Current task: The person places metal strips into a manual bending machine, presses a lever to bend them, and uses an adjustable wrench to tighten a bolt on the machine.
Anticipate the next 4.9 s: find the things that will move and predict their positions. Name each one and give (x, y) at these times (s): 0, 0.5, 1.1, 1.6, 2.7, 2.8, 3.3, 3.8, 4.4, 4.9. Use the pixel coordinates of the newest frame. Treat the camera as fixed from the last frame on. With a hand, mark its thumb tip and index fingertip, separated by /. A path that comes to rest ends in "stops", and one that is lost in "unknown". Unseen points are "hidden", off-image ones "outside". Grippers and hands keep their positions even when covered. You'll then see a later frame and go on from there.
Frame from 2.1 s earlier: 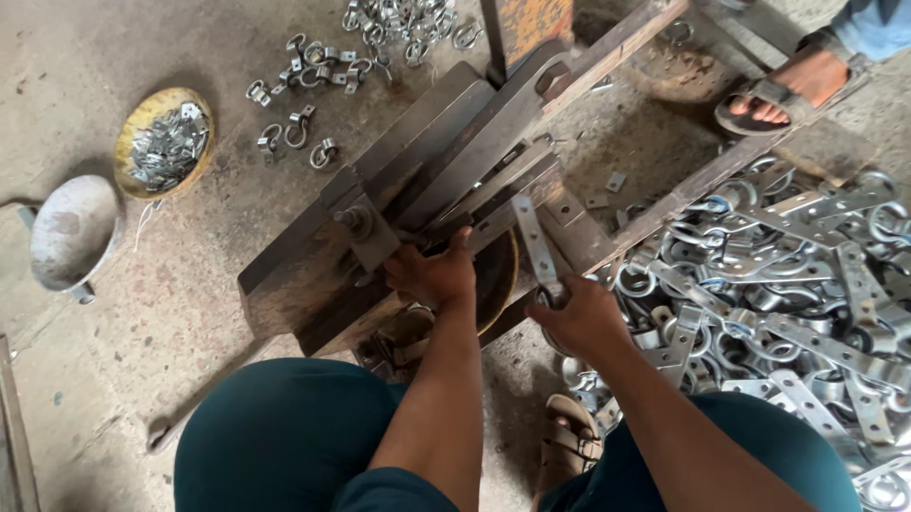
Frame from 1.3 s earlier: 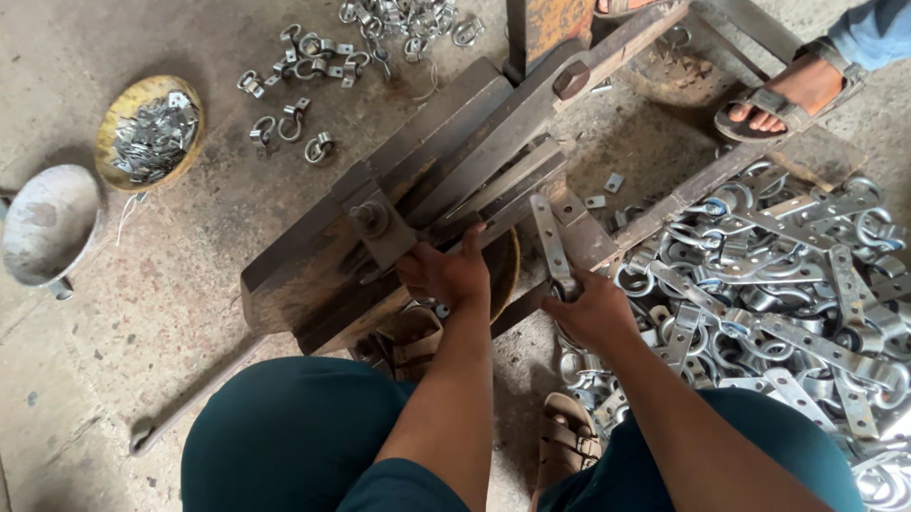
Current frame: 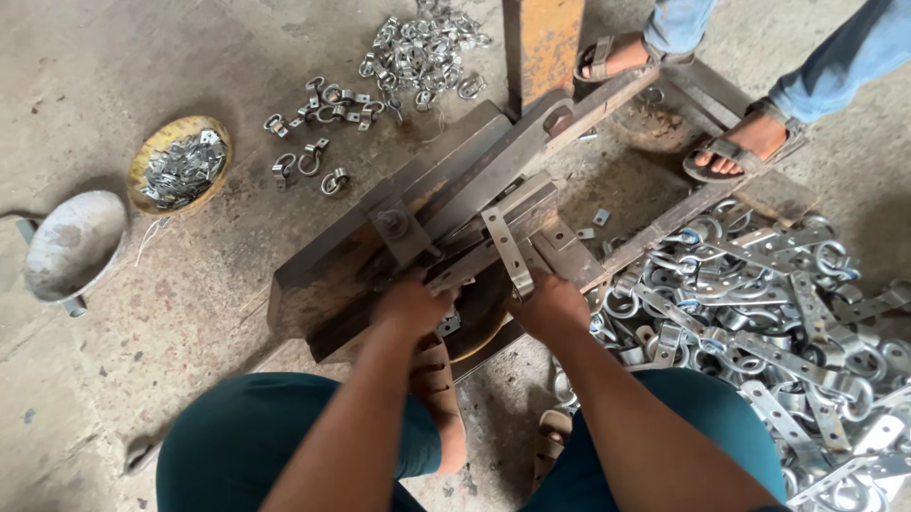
steel loop clamp with perforated strip: (511, 259) (502, 259) (500, 268) (500, 272) (498, 269) (498, 268) (504, 266) (504, 267) (508, 262) (529, 247)
left hand: (456, 293)/(420, 267) (385, 250)/(347, 204) (386, 249)/(364, 241) (384, 247)/(362, 236) (382, 245)/(358, 237) (382, 244)/(358, 240) (385, 245)/(359, 231) (382, 246)/(358, 237) stops
right hand: (501, 307)/(533, 271) (494, 298)/(519, 261) (486, 292)/(511, 257) (483, 294)/(505, 262) (478, 290)/(509, 257) (478, 290)/(509, 257) (486, 285)/(513, 256) (486, 285)/(512, 252) (496, 285)/(520, 255) (518, 278)/(550, 254)

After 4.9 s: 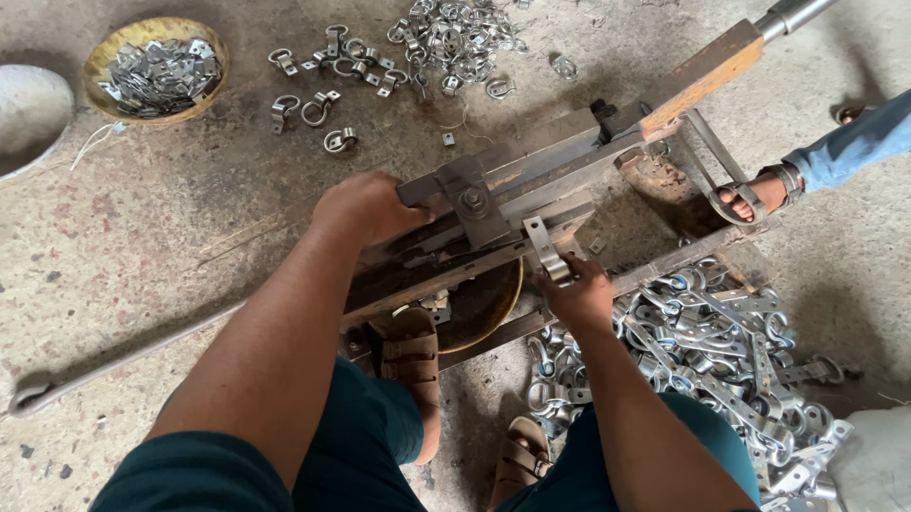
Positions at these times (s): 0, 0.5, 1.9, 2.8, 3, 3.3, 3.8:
steel loop clamp with perforated strip: (548, 253) (531, 251) (519, 259) (522, 260) (526, 263) (590, 286) hidden
right hand: (534, 280)/(564, 264) (520, 267)/(554, 228) (506, 268)/(543, 221) (509, 272)/(551, 222) (526, 285)/(547, 225) (592, 328)/(537, 251) (615, 279)/(621, 274)

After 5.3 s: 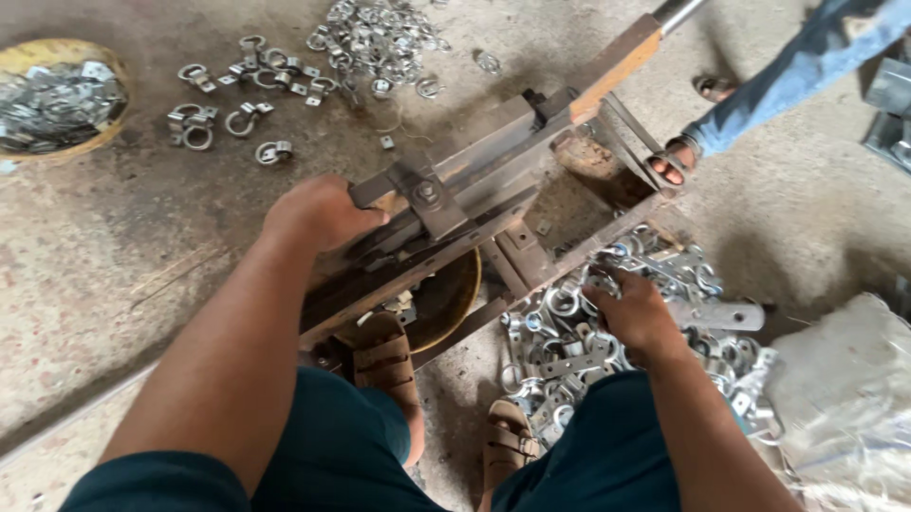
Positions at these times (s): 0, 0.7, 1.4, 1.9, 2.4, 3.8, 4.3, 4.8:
steel loop clamp with perforated strip and bolt: (697, 313) (568, 244) (496, 230) (530, 232) (531, 247) (474, 266) (480, 267) (498, 244)
left hand: (384, 221)/(347, 212) (394, 97)/(429, 104) (477, 182)/(444, 175) (415, 123)/(390, 111) (436, 175)/(412, 140) (442, 208)/(402, 171) (440, 202)/(401, 161) (446, 202)/(406, 164)
right hand: (584, 292)/(597, 280) (709, 218)/(716, 194) (530, 246)/(530, 209) (526, 283)/(553, 242) (525, 293)/(551, 260) (460, 278)/(486, 249) (469, 285)/(492, 249) (485, 268)/(505, 240)

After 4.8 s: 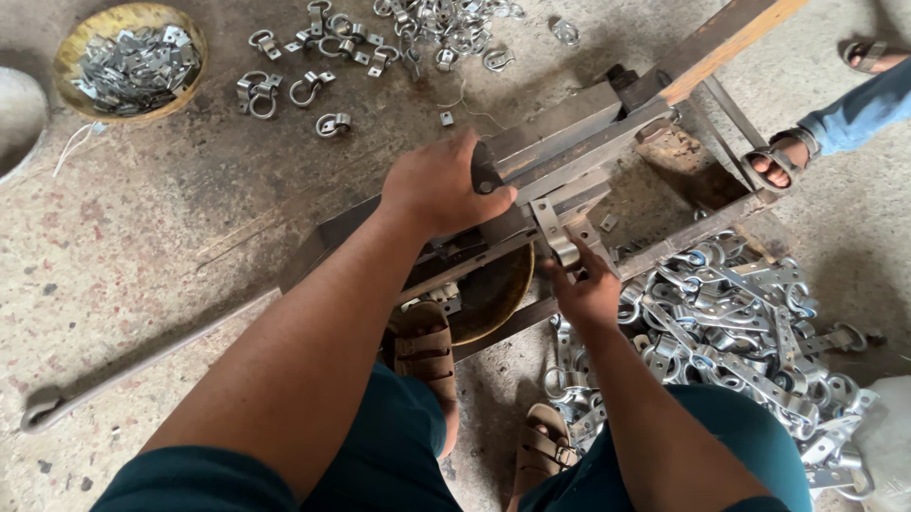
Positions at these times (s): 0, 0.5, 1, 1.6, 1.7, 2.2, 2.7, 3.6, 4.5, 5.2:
steel loop clamp with perforated strip and bolt: (557, 238) (561, 236) (549, 246) (537, 257) (536, 255) (533, 247) (550, 257) (351, 106) stops
steel loop clamp with perforated strip: hidden hidden hidden hidden hidden hidden hidden hidden (662, 322) (605, 267)
left hand: (509, 196)/(468, 149) (511, 200)/(470, 147) (510, 203)/(473, 156) (511, 205)/(471, 150) (510, 205)/(470, 150) (507, 204)/(466, 146) (508, 196)/(470, 149) (513, 194)/(485, 123) (615, 324)/(647, 231) (560, 263)/(573, 223)
right hand: (541, 265)/(567, 236) (547, 267)/(571, 239) (530, 264)/(576, 229) (513, 262)/(551, 227) (512, 261)/(551, 227) (510, 259)/(545, 223) (552, 269)/(581, 227) (565, 343)/(572, 340) (711, 339)/(696, 319) (593, 324)/(598, 272)

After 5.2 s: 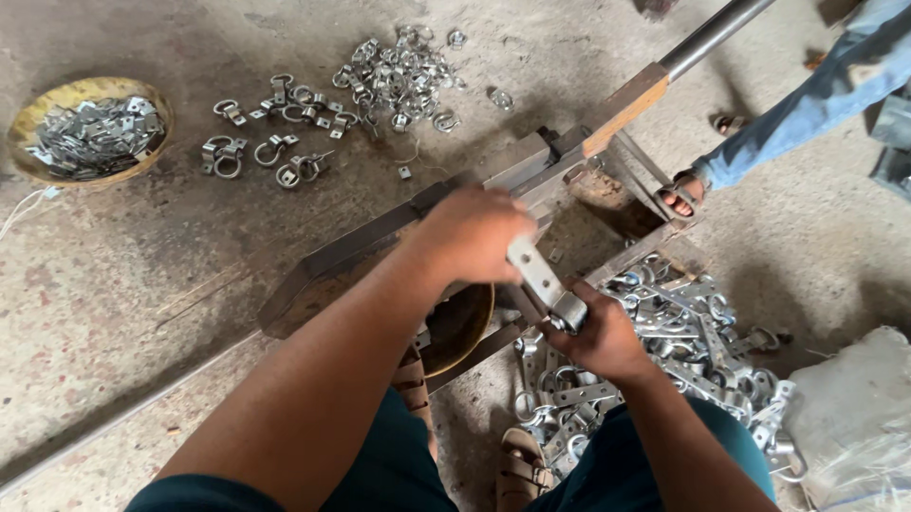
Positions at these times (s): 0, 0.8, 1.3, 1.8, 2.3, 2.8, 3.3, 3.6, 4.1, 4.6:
steel loop clamp with perforated strip: (545, 284) (496, 280) (491, 290) (491, 288) (494, 286) (495, 285) (495, 283) (514, 268) (494, 267) (485, 283)
left hand: (507, 283)/(515, 250) (476, 242)/(451, 173) (474, 239)/(448, 172) (473, 240)/(447, 173) (470, 235)/(445, 170) (471, 235)/(445, 171) (469, 235)/(444, 169) (470, 236)/(442, 170) stops
right hand: (542, 336)/(540, 290) (487, 304)/(506, 272) (480, 310)/(496, 275) (478, 306)/(499, 272) (490, 302)/(498, 268) (491, 301)/(497, 267) (496, 304)/(505, 272) (512, 295)/(519, 276) (488, 281)/(511, 248) (475, 290)/(487, 263)

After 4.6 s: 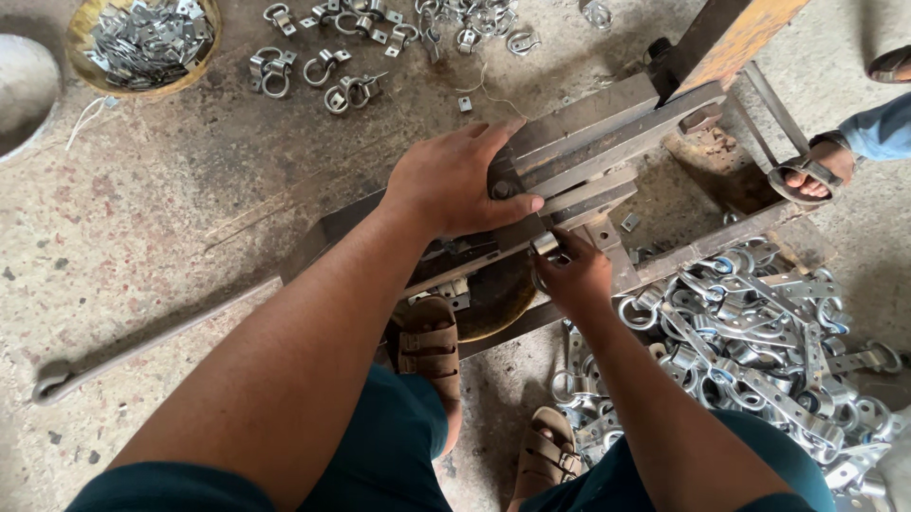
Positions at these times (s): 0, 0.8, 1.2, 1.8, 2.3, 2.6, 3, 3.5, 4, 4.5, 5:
steel loop clamp with perforated strip: (545, 246) (542, 244) (543, 241) (544, 245) (598, 290) (491, 139) (440, 117) (380, 90) stops
left hand: (539, 212)/(511, 117) (538, 213)/(514, 118) (534, 205)/(507, 121) (533, 203)/(509, 118) (530, 205)/(508, 122) (530, 158)/(517, 102) (521, 208)/(507, 108) (507, 235)/(496, 123) (508, 238)/(484, 127) (511, 236)/(493, 118) (528, 208)/(508, 104)
right hand: (532, 259)/(551, 228) (530, 258)/(569, 204) (531, 258)/(574, 201) (532, 261)/(575, 196) (612, 312)/(612, 231) (562, 182)/(573, 58) (584, 341)/(583, 333) (554, 389)/(548, 379) (551, 413)/(543, 397) (520, 408)/(510, 375) (716, 396)/(702, 290)

